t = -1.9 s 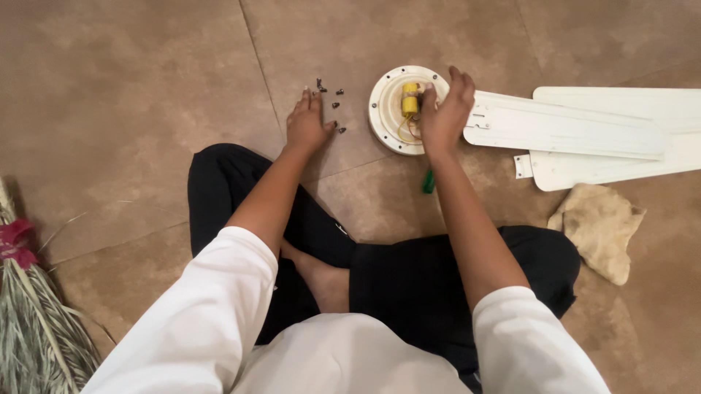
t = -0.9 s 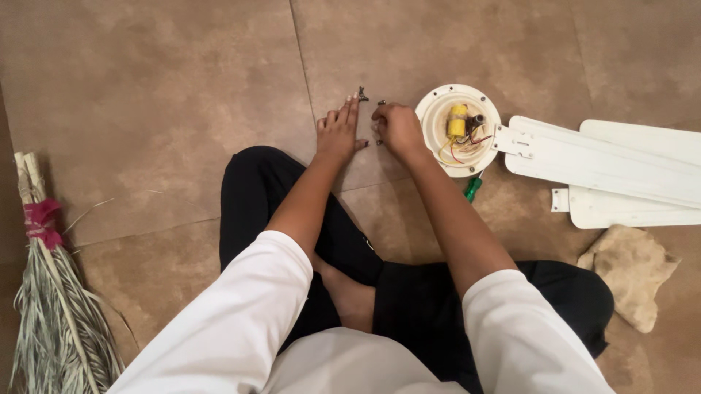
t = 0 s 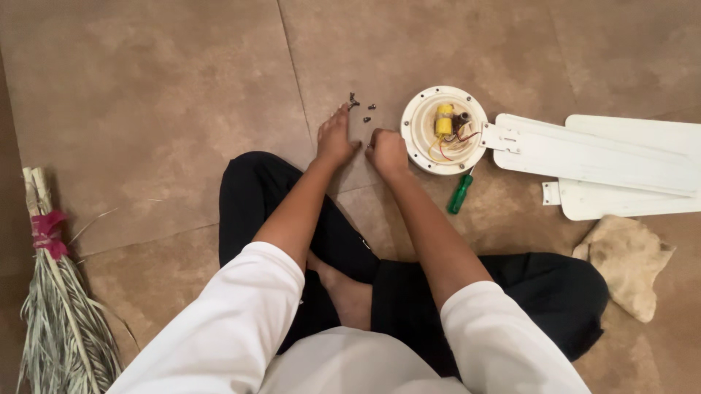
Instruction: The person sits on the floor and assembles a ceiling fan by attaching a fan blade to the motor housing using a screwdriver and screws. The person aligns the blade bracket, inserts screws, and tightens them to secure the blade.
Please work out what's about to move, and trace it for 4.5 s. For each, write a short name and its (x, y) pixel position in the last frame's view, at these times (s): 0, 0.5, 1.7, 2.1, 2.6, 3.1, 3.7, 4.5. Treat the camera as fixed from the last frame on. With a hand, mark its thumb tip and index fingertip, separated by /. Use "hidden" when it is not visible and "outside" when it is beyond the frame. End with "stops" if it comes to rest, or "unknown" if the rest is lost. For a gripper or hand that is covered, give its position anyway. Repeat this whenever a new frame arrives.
small dark screw: (379, 138) (384, 133) (462, 153) (495, 166) (505, 151) (529, 148) hidden hidden
left hand: (361, 142)/(344, 101) (379, 127)/(382, 127) (448, 142)/(445, 127) (470, 155)/(474, 138) (460, 188)/(484, 149) (463, 183)/(486, 153) (462, 181)/(484, 153) (458, 181)/(483, 148)
right hand: (370, 149)/(374, 144) (383, 146)/(386, 139) (458, 166)/(469, 157) (489, 161)/(493, 157) (503, 147)/(503, 141) (527, 141)/(527, 141) (497, 151)/(500, 144) (549, 156)/(545, 158)

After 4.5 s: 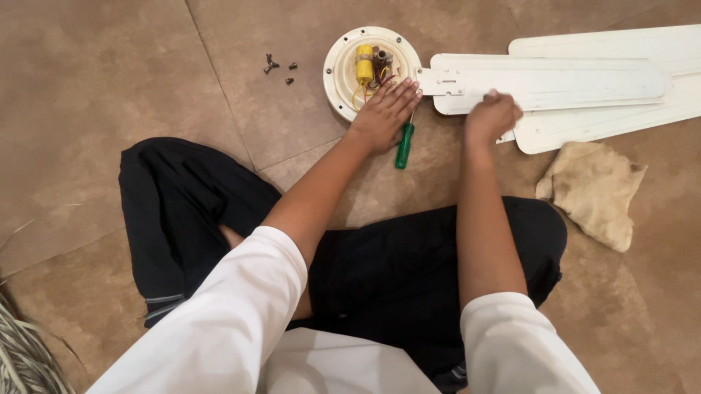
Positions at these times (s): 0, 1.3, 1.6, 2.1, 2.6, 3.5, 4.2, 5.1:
right hand: (495, 92)/(492, 95) (478, 99)/(472, 103) (475, 99)/(469, 103) (473, 102)/(469, 106) (468, 100)/(460, 109) (467, 95)/(461, 106) (479, 98)/(477, 108) (467, 78)/(465, 76)

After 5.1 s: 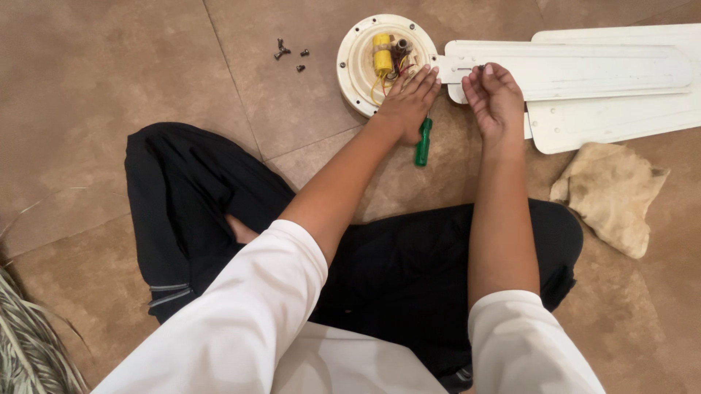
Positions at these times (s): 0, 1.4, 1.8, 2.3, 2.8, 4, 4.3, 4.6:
small dark screw: (481, 68) (445, 79) (444, 79) (443, 78) (442, 80) (445, 81) (486, 70) (488, 80)
right hand: (489, 67)/(487, 65) (451, 78)/(446, 75) (450, 79)/(445, 74) (451, 80)/(445, 75) (450, 81)/(448, 77) (451, 78)/(453, 78) (488, 72)/(490, 69) (489, 82)/(491, 80)

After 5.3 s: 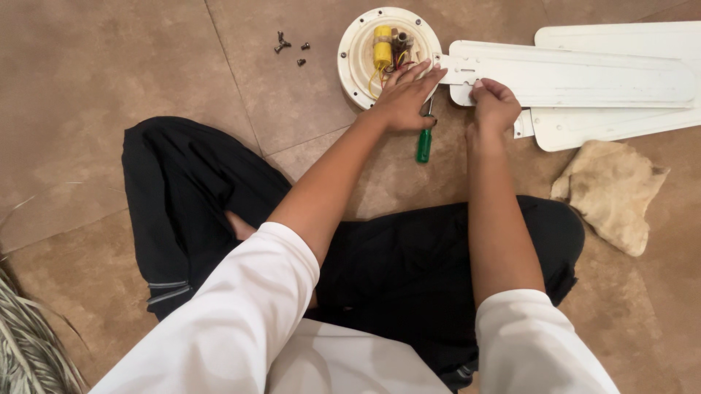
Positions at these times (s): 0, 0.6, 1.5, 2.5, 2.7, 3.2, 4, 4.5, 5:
white fan blade with bracket: (571, 79) (571, 75) (572, 83) (574, 107) (574, 108) (569, 106) (566, 101) (568, 103) (570, 108)
small dark screw: hidden hidden hidden hidden hidden hidden hidden (522, 71) (510, 59)
left hand: (431, 126)/(443, 69) (430, 127)/(445, 69) (429, 129)/(444, 72) (426, 129)/(438, 74) (427, 129)/(438, 74) (425, 129)/(439, 74) (450, 108)/(451, 83) (452, 99)/(456, 103) (456, 103)/(463, 106)
right hand: (477, 84)/(482, 81) (477, 80)/(483, 77) (474, 87)/(480, 85) (467, 93)/(472, 93) (468, 95)/(473, 94) (467, 96)/(466, 95) (535, 93)/(532, 92) (525, 76)/(525, 69) (513, 62)/(514, 58)

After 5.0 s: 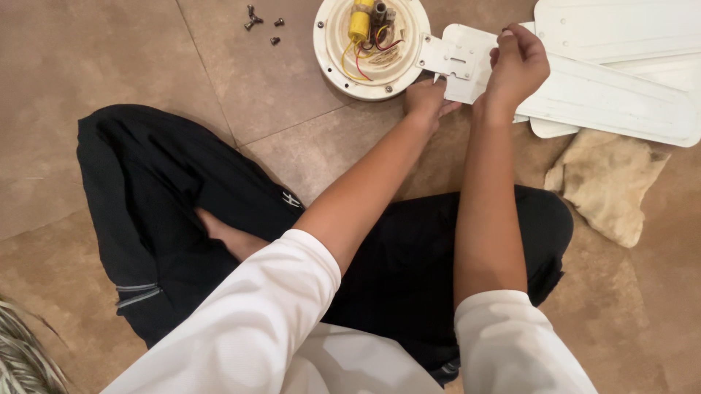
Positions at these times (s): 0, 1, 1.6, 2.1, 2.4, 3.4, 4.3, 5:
small dark screw: (505, 31) (446, 42) (440, 37) (437, 40) (435, 36) (429, 39) hidden hidden
right hand: (508, 35)/(509, 29) (452, 43)/(452, 32) (449, 40)/(448, 29) (448, 39)/(448, 23) (447, 38)/(448, 20) (439, 41)/(434, 31) stops

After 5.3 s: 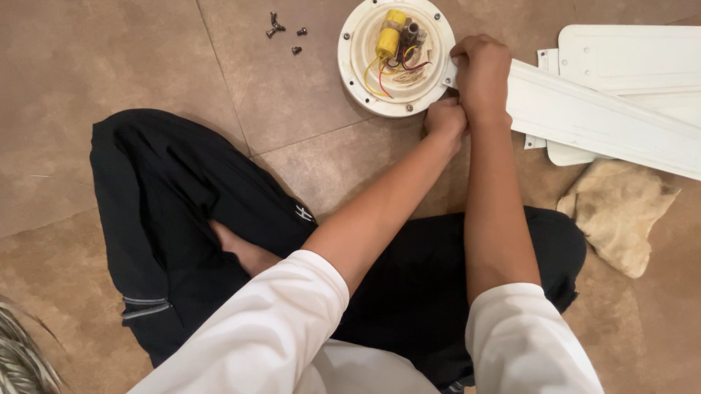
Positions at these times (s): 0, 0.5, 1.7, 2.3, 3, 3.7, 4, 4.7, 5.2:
round white fan motor housing: (395, 55) (395, 55) (395, 55) (395, 55) (395, 55) (401, 44) stops
left hand: (469, 102)/(474, 104) (470, 100)/(476, 104) (476, 94)/(482, 99) (475, 99)/(482, 104) (475, 102)/(473, 111) (419, 95)/(402, 21) (403, 103)/outside (402, 103)/outside (402, 106)/(376, 4)
right hand: (461, 59)/(455, 51) (460, 58)/(455, 49) (461, 61)/(465, 50) (462, 64)/(461, 52) (463, 68)/(459, 56) (450, 99)/(463, 51) (457, 94)/(464, 53) (461, 86)/(470, 50) (463, 84)/(467, 50)

